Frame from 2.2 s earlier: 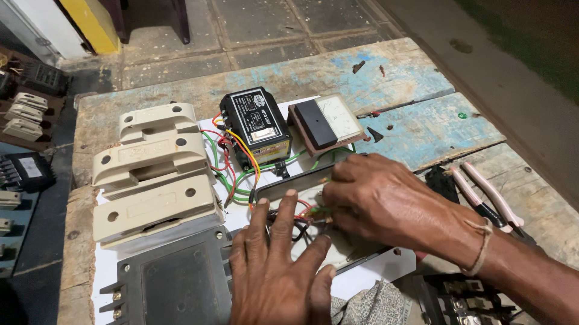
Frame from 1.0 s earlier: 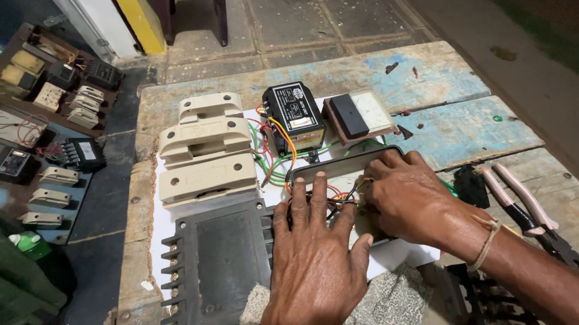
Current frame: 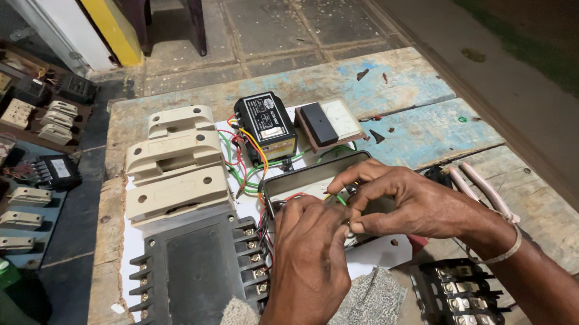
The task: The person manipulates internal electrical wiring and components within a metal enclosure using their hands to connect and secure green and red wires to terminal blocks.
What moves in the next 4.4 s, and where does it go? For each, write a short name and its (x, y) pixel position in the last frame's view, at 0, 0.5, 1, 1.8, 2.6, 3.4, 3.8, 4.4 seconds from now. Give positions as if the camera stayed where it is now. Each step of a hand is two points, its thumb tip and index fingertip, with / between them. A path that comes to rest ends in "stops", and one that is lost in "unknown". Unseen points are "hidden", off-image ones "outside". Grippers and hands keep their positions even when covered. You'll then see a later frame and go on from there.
small metal coil spring: (348, 222) (345, 218) (349, 213) (374, 202) (406, 208) (429, 240) (433, 250) (440, 257)
left hand: (342, 233)/(348, 214) (337, 227)/(336, 218) (334, 220)/(337, 218) (341, 219)/(336, 213) (378, 226)/(382, 201) (419, 245)/(429, 231) (428, 253)/(436, 243) (431, 262)/(436, 255)
right hand: (358, 235)/(354, 229) (353, 227)/(341, 225) (354, 225)/(348, 216) (385, 210)/(374, 202) (415, 216)/(407, 203) (436, 257)/(412, 236) (436, 265)/(415, 250) (453, 261)/(432, 258)

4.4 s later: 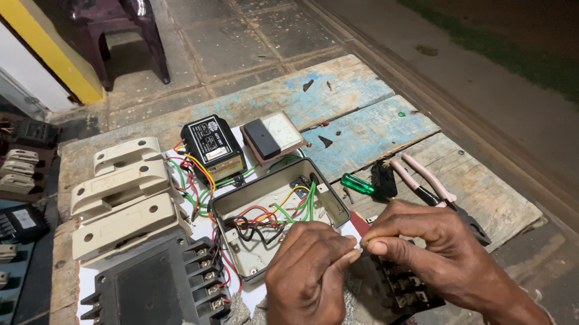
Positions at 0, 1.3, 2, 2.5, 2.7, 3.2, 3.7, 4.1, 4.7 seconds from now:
small metal coil spring: (360, 246) hidden (366, 250) (360, 248) (366, 248) (374, 252) (414, 243) (433, 262) (418, 268)
left hand: (350, 251)/(350, 245) (356, 255)/(360, 242) (344, 257)/(353, 248) (356, 251)/(354, 246) (358, 255)/(358, 247) (367, 259)/(368, 251) (393, 269)/(389, 252) (405, 287)/(406, 272) (401, 294)/(406, 272)
right hand: (374, 247)/(360, 247) (371, 250)/(360, 251) (377, 248)/(371, 250) (372, 249)/(364, 252) (388, 232)/(365, 237) (389, 259)/(379, 250) (425, 247)/(415, 241) (449, 271)/(437, 259) (429, 276)/(420, 264)

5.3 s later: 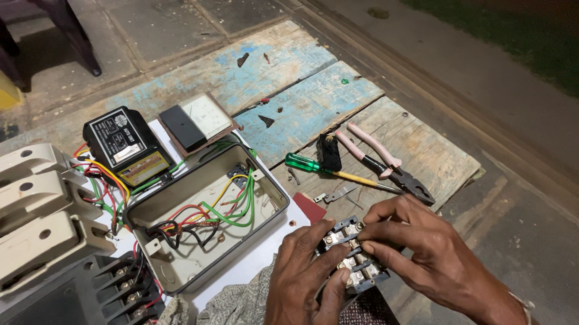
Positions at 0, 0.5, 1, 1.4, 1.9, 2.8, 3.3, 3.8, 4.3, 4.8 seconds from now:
black contactor block with metal terminals: (353, 256) (353, 257) (352, 259) (354, 257) (354, 257) (352, 256) (352, 256) (353, 257) (347, 254) (338, 255)
left hand: (342, 274)/(345, 252) (343, 275)/(345, 250) (347, 276)/(346, 250) (349, 273)/(347, 247) (346, 271)/(346, 247) (345, 277)/(343, 247) (345, 276)/(342, 246) (346, 277)/(343, 248) (346, 284)/(330, 233) (342, 289)/(327, 235)
right hand: (366, 251)/(358, 236) (371, 254)/(361, 236) (368, 254)/(359, 237) (372, 247)/(358, 240) (361, 245)/(360, 231) (351, 243)/(355, 223) (352, 242)/(358, 224) (354, 243)/(358, 224) (356, 253)/(371, 246) (350, 245)/(357, 228)

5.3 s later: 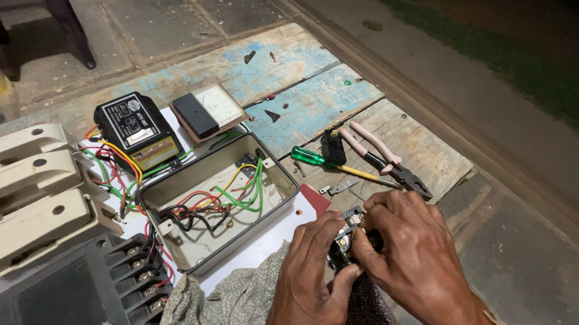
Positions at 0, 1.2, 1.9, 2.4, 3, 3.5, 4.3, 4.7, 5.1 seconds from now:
black contactor block with metal terminals: (349, 240) (350, 240) (359, 242) (359, 242) (361, 241) (356, 236) stops
left hand: (353, 272)/(341, 220) (354, 271)/(343, 222) (355, 271)/(349, 238) (357, 268)/(354, 235) (361, 269)/(358, 236) (299, 248)/(294, 228) (208, 244)/(201, 224) (197, 246)/(184, 222) (196, 244)/(193, 218)
right hand: (359, 235)/(367, 208) (354, 230)/(368, 224) (388, 230)/(374, 235) (384, 241)/(367, 230) (388, 242)/(373, 231) (353, 196)/(342, 182) (252, 182)/(236, 168) (247, 199)/(233, 187) (252, 224)/(236, 187)

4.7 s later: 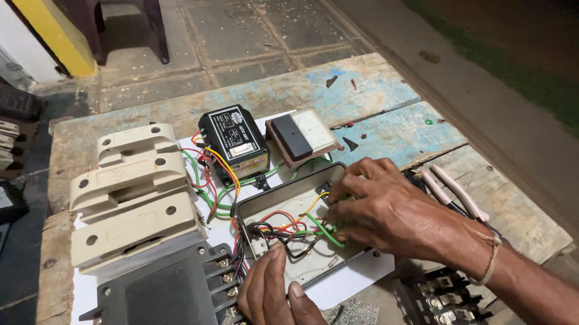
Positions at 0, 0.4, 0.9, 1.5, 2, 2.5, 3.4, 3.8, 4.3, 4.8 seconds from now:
green wire: (324, 231) (321, 233) (302, 183) (314, 221) stops
left hand: (292, 280)/(280, 250) (294, 278)/(288, 248) (301, 277)/(302, 250) (311, 271)/(310, 255) (314, 273)/(310, 254) (349, 279)/(349, 268) (340, 290)/(340, 275) (300, 259)/(299, 252) (250, 221)/(284, 203) (268, 204)/(290, 196)
right hand: (341, 238)/(327, 222) (341, 265)/(323, 219) (315, 193)/(321, 187) (307, 194)/(307, 188) (301, 212)/(312, 205) (420, 221)/(409, 218) (363, 233)/(361, 221) (354, 233)/(335, 224) (344, 231)/(325, 216) (353, 235)/(344, 225)

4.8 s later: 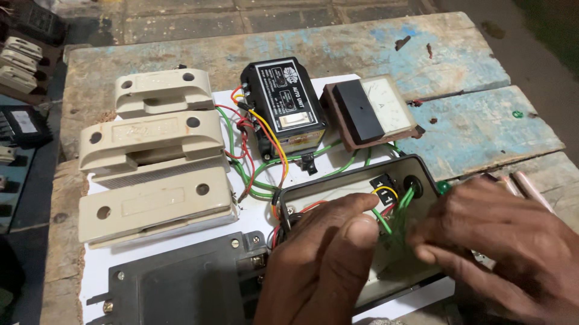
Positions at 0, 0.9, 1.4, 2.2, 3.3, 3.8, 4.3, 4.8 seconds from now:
small metal contact strip: hidden hidden hidden hidden (474, 262) outside outside outside
left hand: (361, 222)/(370, 200) (356, 227)/(348, 186) (364, 229)/(351, 189) (385, 240)/(361, 195) (482, 303)/(510, 257) outside outside outside
right hand: (428, 256)/(415, 240) (379, 227)/(373, 216) (376, 236)/(366, 221) (377, 237)/(380, 231) (507, 266)/(479, 244) outside outside outside

